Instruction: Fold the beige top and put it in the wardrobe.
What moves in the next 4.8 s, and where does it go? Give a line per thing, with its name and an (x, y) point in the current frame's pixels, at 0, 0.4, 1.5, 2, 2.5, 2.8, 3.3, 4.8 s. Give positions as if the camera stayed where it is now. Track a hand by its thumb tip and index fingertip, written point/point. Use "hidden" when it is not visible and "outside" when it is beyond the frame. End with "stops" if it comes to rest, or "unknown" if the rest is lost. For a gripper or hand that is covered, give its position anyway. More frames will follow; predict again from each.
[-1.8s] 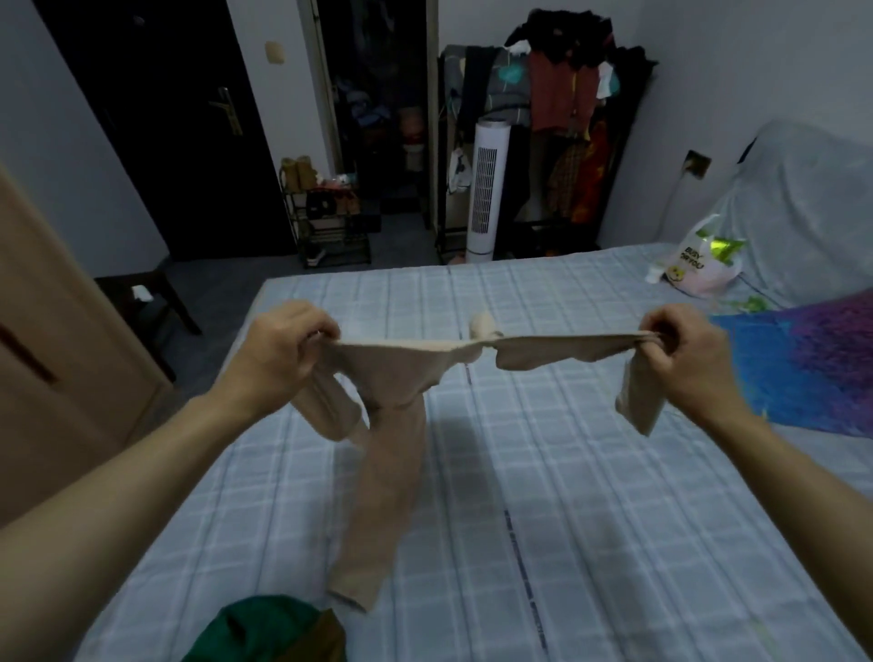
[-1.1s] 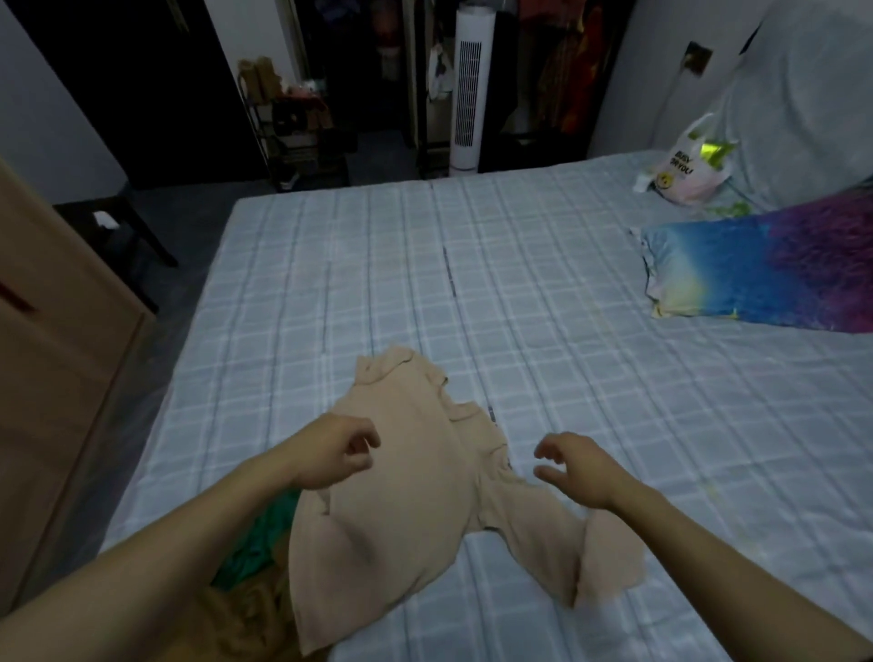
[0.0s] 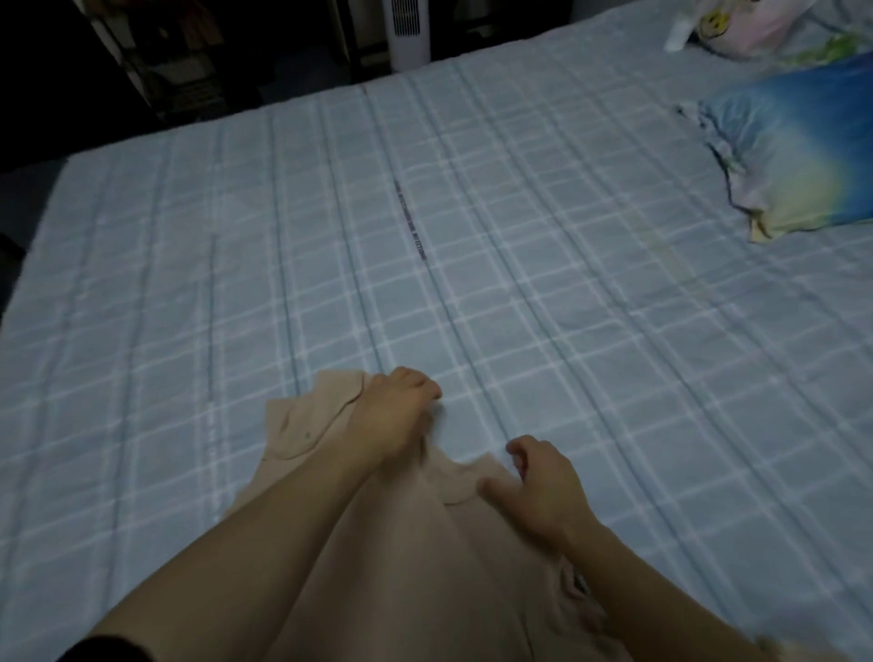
left hand: (423, 414)/(430, 405) (407, 405)/(409, 402) unknown
right hand: (477, 482)/(504, 450) (496, 476)/(507, 483) unknown

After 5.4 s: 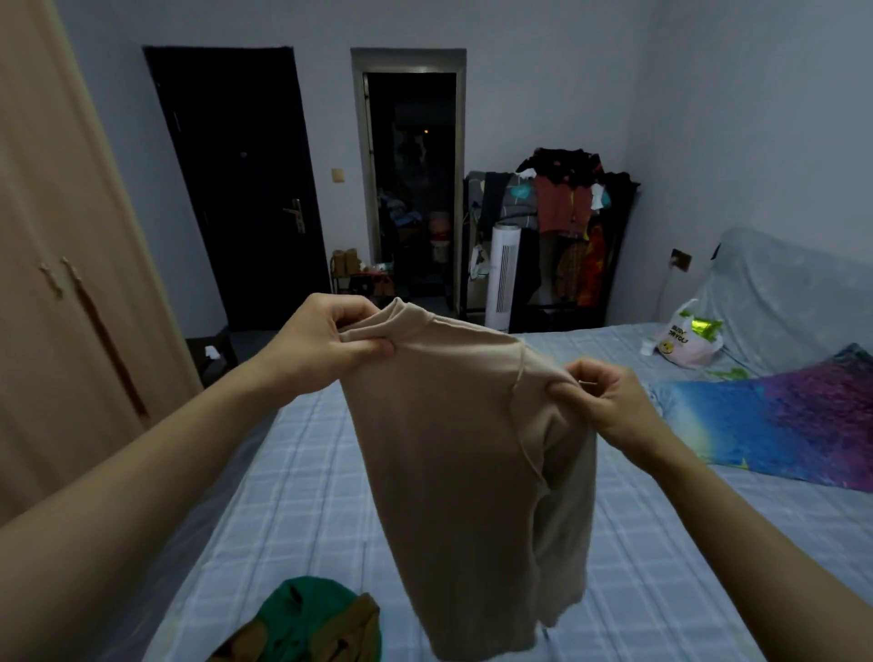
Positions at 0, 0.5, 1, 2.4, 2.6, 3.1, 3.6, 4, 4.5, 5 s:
beige long-sleeved top: (464, 478) (452, 510) (468, 477) outside outside outside outside outside outside outside
left hand: (392, 348)/(393, 336) (407, 374)/(414, 367) (416, 354)/(411, 356) outside outside outside outside outside (538, 660)/(536, 634) (539, 646)/(535, 625)
right hand: (551, 386)/(551, 389) (552, 437)/(550, 437) (527, 385)/(527, 387) outside outside outside outside outside outside/(582, 649) (563, 637)/(588, 610)

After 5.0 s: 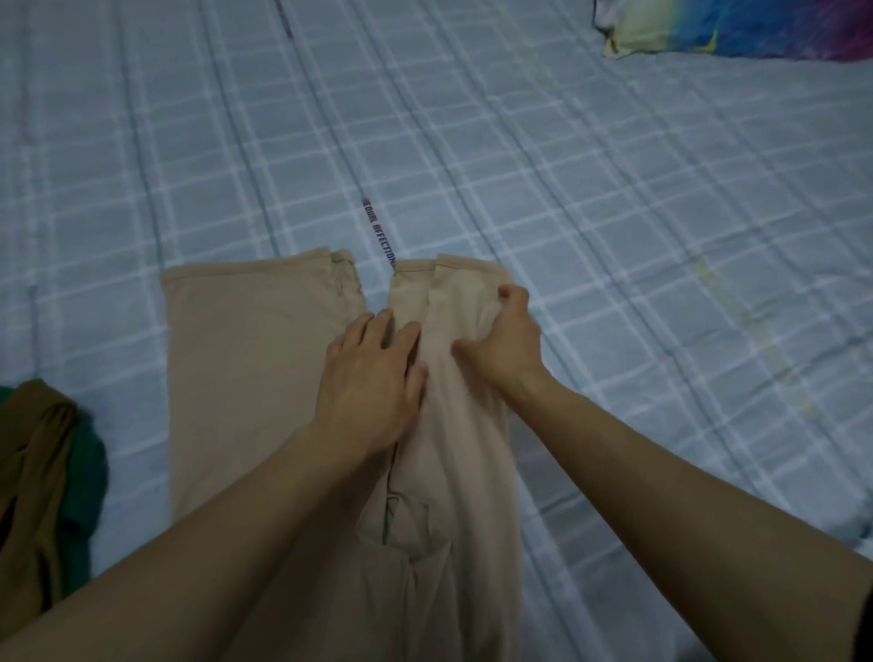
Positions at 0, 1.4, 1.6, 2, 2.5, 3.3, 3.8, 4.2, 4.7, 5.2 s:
beige long-sleeved top: (348, 512) (308, 437) (320, 439) (476, 568) (249, 496) (247, 493) (274, 614) (274, 614) (274, 614) (251, 660)
left hand: (420, 363)/(410, 333) (657, 405)/(630, 371) (666, 368)/(650, 364) (628, 261)/(641, 268) (145, 159)/(268, 186) (254, 383)/(250, 328) (298, 481)/(289, 415) outside/(297, 618) outside outside
right hand: (460, 337)/(499, 286) (643, 377)/(655, 376) (654, 361)/(666, 377) (621, 280)/(594, 284) (173, 227)/(214, 213) (244, 480)/(266, 403) (285, 582)/(305, 493) outside outside outside

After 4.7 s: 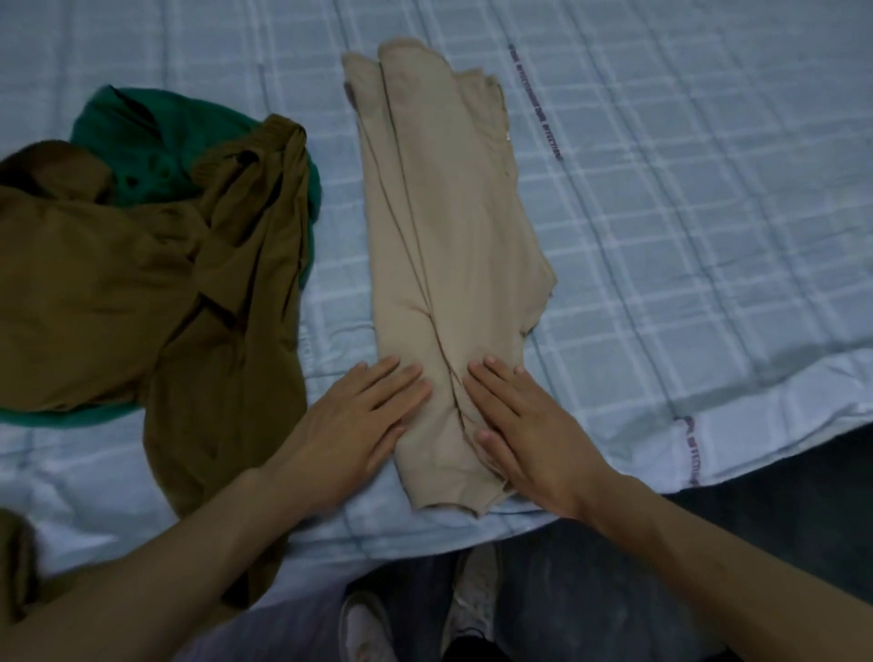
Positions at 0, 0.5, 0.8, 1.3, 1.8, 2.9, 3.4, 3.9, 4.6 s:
beige long-sleeved top: (450, 273) (449, 273) (472, 222) (441, 184) (432, 158) (432, 145) (434, 144) (455, 201) (447, 176)
left hand: (399, 422)/(426, 381) (423, 425)/(441, 409) (429, 301)/(422, 316) (402, 101)/(394, 109) (365, 33)/(362, 48) (427, 190)/(425, 152) (399, 243)/(411, 199) (416, 300)/(425, 285) (392, 144)/(399, 136)
right hand: (479, 424)/(469, 378) (496, 475)/(479, 392) (516, 340)/(517, 345) (487, 125)/(501, 146) (450, 51)/(458, 67) (445, 194)/(447, 153) (482, 233)/(463, 185) (520, 291)/(504, 271) (493, 135)/(492, 134)

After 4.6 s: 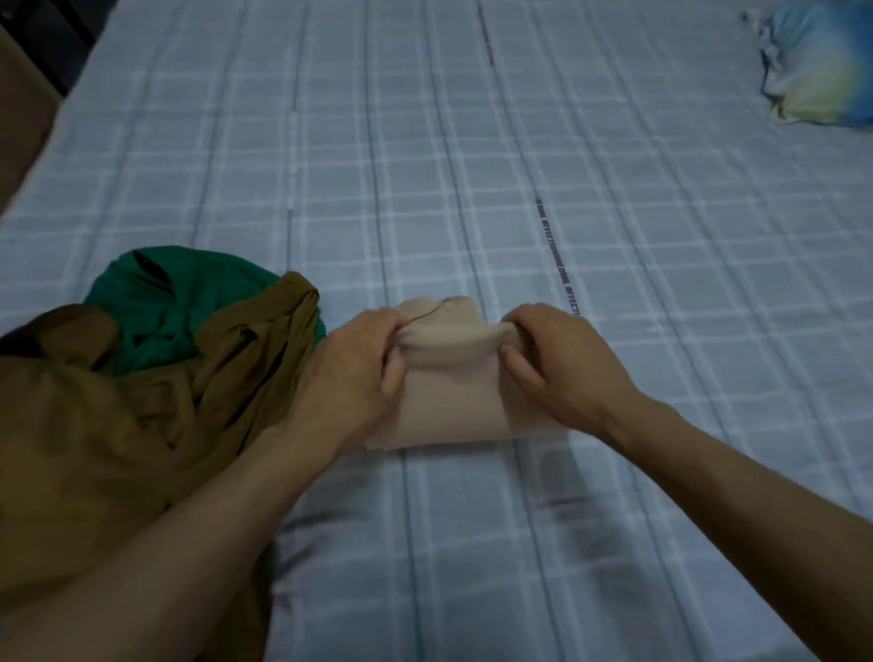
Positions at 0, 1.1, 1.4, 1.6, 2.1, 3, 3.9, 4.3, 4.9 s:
beige long-sleeved top: (453, 382) (455, 356) (455, 356) (455, 356) (457, 343) hidden hidden hidden hidden
left hand: (396, 349)/(406, 333) (441, 365)/(436, 321) (447, 408)/(430, 339) (423, 432)/(433, 363) (416, 379)/(427, 353) unknown
right hand: (506, 348)/(506, 336) (460, 373)/(465, 320) (475, 416)/(481, 326) (477, 420)/(472, 339) (494, 404)/(480, 350) unknown

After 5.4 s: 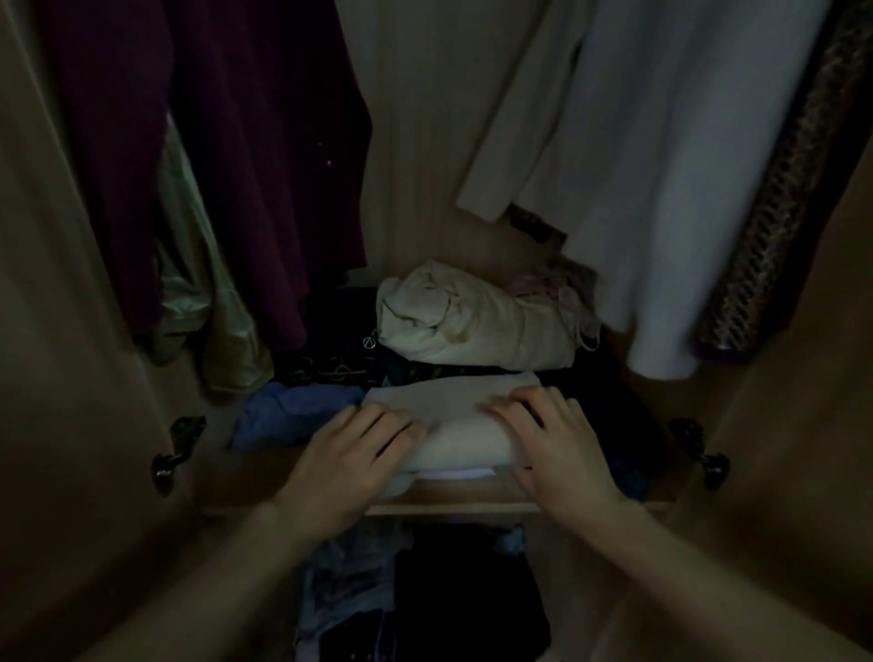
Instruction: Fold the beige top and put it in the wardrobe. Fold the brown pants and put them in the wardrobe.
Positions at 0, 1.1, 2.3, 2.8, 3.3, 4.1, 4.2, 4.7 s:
beige long-sleeved top: (453, 423) (431, 420) (440, 417) (440, 417) (440, 417) (440, 417) hidden hidden
left hand: (400, 446)/(417, 422) (395, 431)/(408, 430) (415, 400)/(408, 400) (461, 426)/(451, 425) (650, 541)/(609, 495) outside outside unknown
right hand: (498, 468)/(490, 404) (465, 447)/(455, 413) (451, 418)/(461, 407) (498, 438)/(515, 404) (745, 585)/(728, 512) unknown

